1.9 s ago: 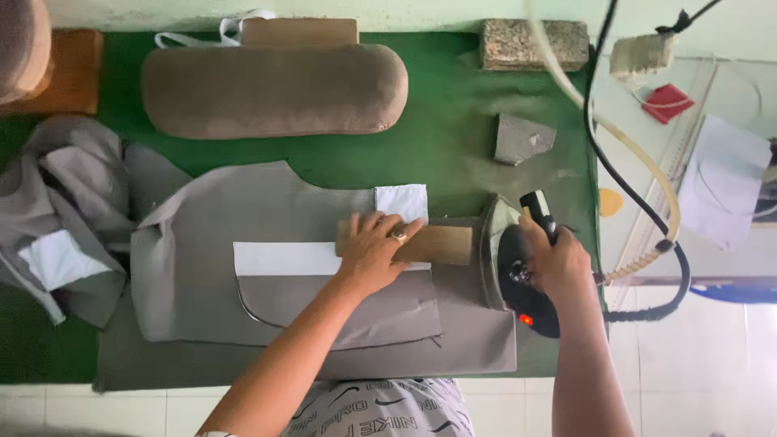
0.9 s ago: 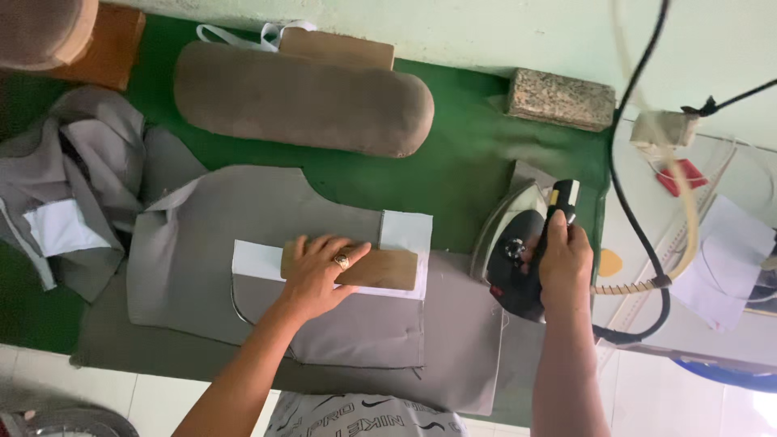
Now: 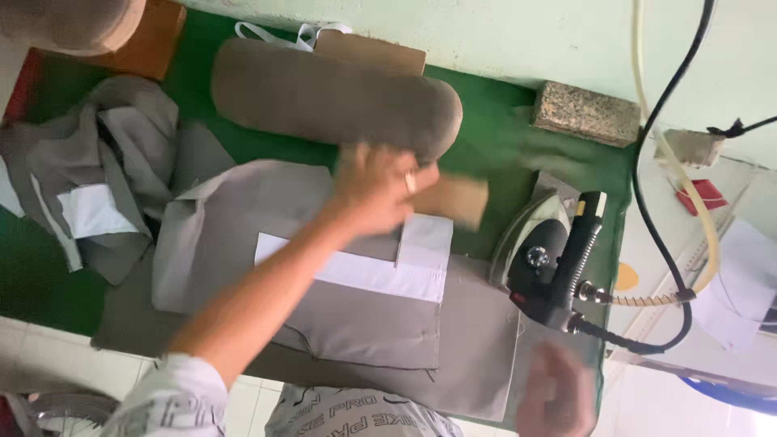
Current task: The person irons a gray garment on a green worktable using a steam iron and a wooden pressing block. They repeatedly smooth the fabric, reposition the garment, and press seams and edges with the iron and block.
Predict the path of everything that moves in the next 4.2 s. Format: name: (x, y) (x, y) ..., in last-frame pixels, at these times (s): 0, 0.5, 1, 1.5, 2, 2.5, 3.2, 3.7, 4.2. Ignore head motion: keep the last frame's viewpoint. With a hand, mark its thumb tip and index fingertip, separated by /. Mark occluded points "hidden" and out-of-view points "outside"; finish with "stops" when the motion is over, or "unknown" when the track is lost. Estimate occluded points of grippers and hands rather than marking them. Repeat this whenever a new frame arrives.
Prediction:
black and silver steam iron: (546, 261) (546, 261) (546, 261) (546, 261) (546, 261) (546, 261) (523, 280) (394, 335) (370, 312)
wooden pressing block: (422, 194) (371, 92) stops
gray garment panel with white facing: (303, 267) (303, 267) (310, 263) (299, 279) (286, 300) (272, 301) (263, 306) stops
left hand: (402, 202)/(431, 174) (338, 146)/(319, 86) (168, 306)/(146, 312) (136, 304)/(122, 313) (121, 338)/(114, 340) (354, 339)/(358, 313) (335, 321)/(316, 289) (315, 290)/(301, 259) (294, 276)/(279, 248)
right hand: (546, 363)/(547, 346) (445, 348)/(445, 342) (423, 330)/(430, 335) (423, 358)/(421, 366) (383, 409)/(389, 414) (375, 334)/(395, 298) (547, 231)/(538, 262) (380, 356)/(411, 341) (350, 329)/(382, 308)

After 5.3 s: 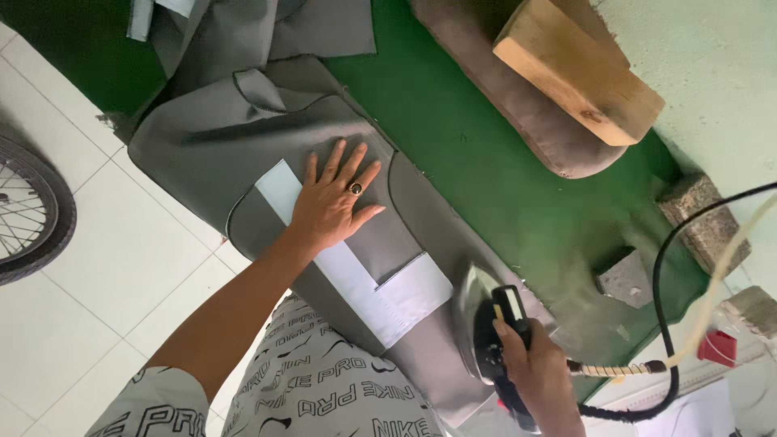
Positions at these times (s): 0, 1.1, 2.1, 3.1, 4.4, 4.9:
black and silver steam iron: (498, 340) (391, 171) (388, 194) (460, 340) (483, 336) (513, 358)
wooden pressing block: (578, 73) (578, 73) (578, 73) (578, 73) (580, 83) (420, 279)
left hand: (381, 209)/(378, 164) (336, 170)/(333, 135) (312, 191)/(283, 155) (390, 256)/(390, 216) (568, 127)/(652, 64) (415, 310)/(456, 291)
right hand: (503, 328)/(517, 347) (369, 128)/(411, 154) (361, 170)/(401, 184) (461, 336)/(486, 345) (480, 330)/(500, 346) (515, 366)/(522, 331)

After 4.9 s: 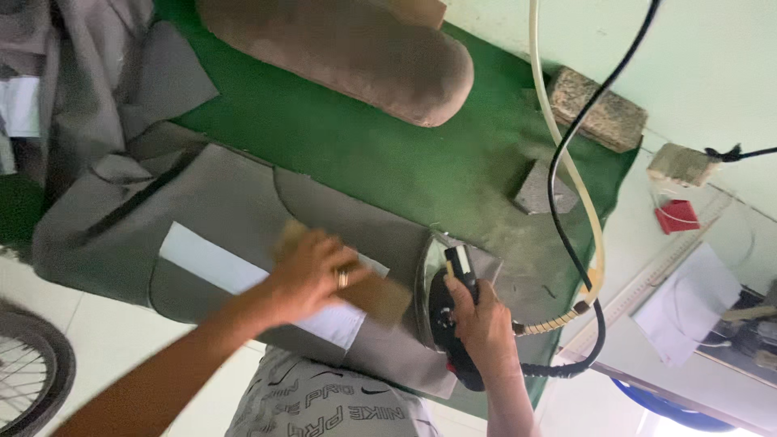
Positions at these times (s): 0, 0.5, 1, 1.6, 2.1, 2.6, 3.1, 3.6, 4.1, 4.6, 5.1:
black and silver steam iron: (454, 306) (522, 262) (516, 261) stops
wooden pressing block: (344, 272) (374, 260) (391, 244) (394, 157) stops
gray garment panel with white facing: (218, 243) (218, 243) (218, 243) (237, 247) (235, 243) (190, 262) (24, 65) (230, 214) (221, 230) (226, 265) (216, 279)
left hand: (344, 301)/(370, 268) (378, 288)/(397, 249) (391, 272)/(414, 237) (299, 160)/(299, 149) (193, 183)/(191, 159) (46, 176)/(43, 163) outside (65, 236)/(82, 225) (20, 256)/(31, 244) (205, 231)/(222, 215) (235, 243)/(240, 232)
right hand: (461, 313)/(450, 278) (554, 220)/(527, 247) (589, 289)/(630, 279) (392, 291)/(400, 286) (358, 300)/(374, 298) (342, 339)/(346, 356) (333, 297)/(334, 301) (356, 324)/(350, 312) (333, 351)/(341, 353) (380, 291)/(384, 285) (339, 330)/(345, 328)

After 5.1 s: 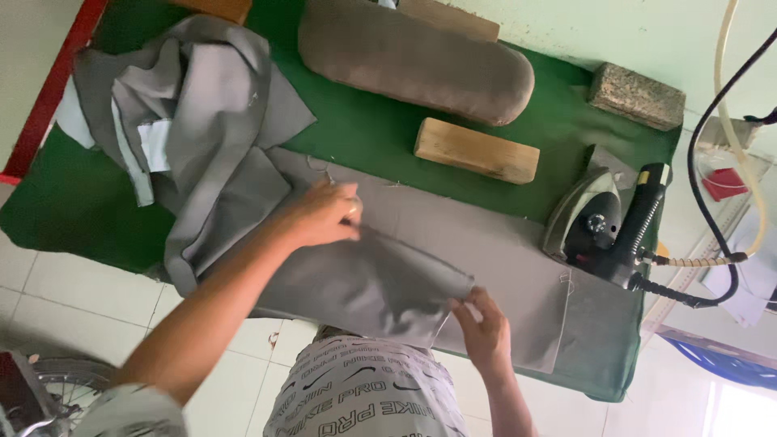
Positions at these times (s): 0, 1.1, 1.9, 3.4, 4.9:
black and silver steam iron: (605, 227) (605, 227) (605, 227) (560, 280) (375, 228)
gray garment panel with white facing: (334, 273) (354, 262) (338, 250) stops
left hand: (357, 235)/(357, 226) (327, 208)/(318, 196) (320, 220)/(314, 203) (394, 284)/(376, 253) (347, 235)/(337, 205)
right hand: (455, 305)/(458, 304) (430, 263)/(441, 239) (376, 262)/(396, 222) (575, 228)/(562, 273) (373, 203)/(403, 217)

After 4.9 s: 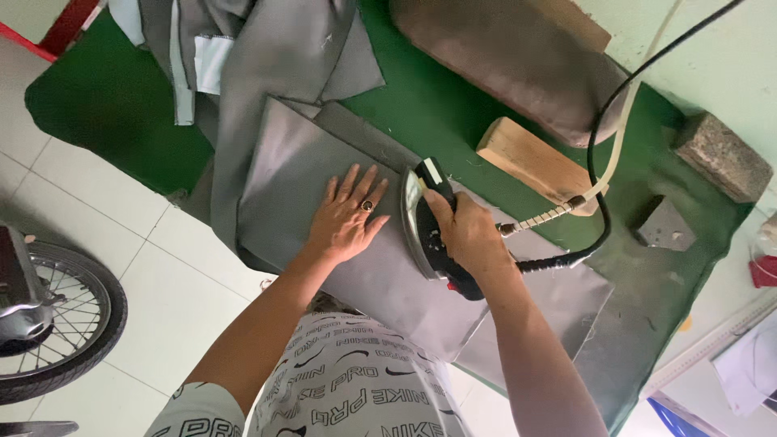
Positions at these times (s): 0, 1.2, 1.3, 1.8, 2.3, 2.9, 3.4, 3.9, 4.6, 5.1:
black and silver steam iron: (437, 228) (414, 258) (401, 246) (351, 212) (300, 230) (415, 309) (428, 320) (385, 266) (364, 184) (418, 248)
left hand: (387, 217)/(385, 182) (351, 210)/(340, 174) (340, 209)/(327, 171) (333, 254)/(307, 217) (271, 245)/(251, 217) (347, 242)/(342, 199) (349, 252)/(345, 210) (335, 248)/(328, 217) (323, 179)/(317, 151) (364, 205)/(357, 167)
right hand: (429, 194)/(451, 216) (401, 230)/(426, 254) (386, 219)/(415, 239) (323, 188)/(360, 210) (264, 219)/(309, 222) (401, 321)/(418, 310) (422, 318)/(443, 327) (370, 246)/(398, 269) (351, 136)/(381, 172) (416, 212)/(440, 239)

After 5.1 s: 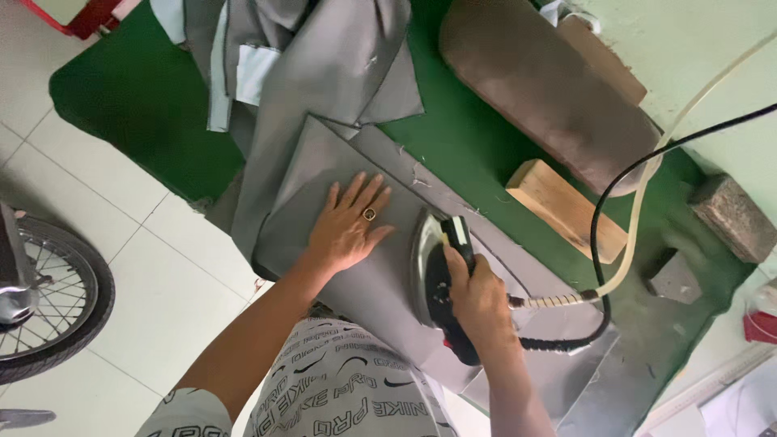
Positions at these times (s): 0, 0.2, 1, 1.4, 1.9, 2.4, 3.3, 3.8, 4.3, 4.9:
black and silver steam iron: (444, 282) (477, 305) (519, 350) (549, 306) (554, 287) (543, 269) (496, 285) (476, 235) (540, 334) (565, 331)
wooden pressing block: (567, 210) (567, 210) (567, 210) (567, 210) (567, 210) (567, 210) (567, 210) (567, 210) (567, 210) (450, 237)
left hand: (392, 231)/(389, 192) (394, 228)/(388, 190) (436, 246)/(437, 206) (459, 273)/(464, 231) (458, 271)/(467, 231) (461, 268)/(467, 229) (430, 256)/(441, 208) (390, 214)/(388, 173) (546, 235)/(601, 213) (446, 258)/(486, 241)
right hand: (449, 248)/(465, 274) (493, 301)/(489, 286) (503, 371)/(529, 370) (545, 323)/(560, 318) (548, 308)/(565, 300) (530, 288)/(550, 283) (479, 294)/(504, 292) (449, 219)/(465, 251) (528, 336)/(543, 353) (565, 321)/(568, 341)

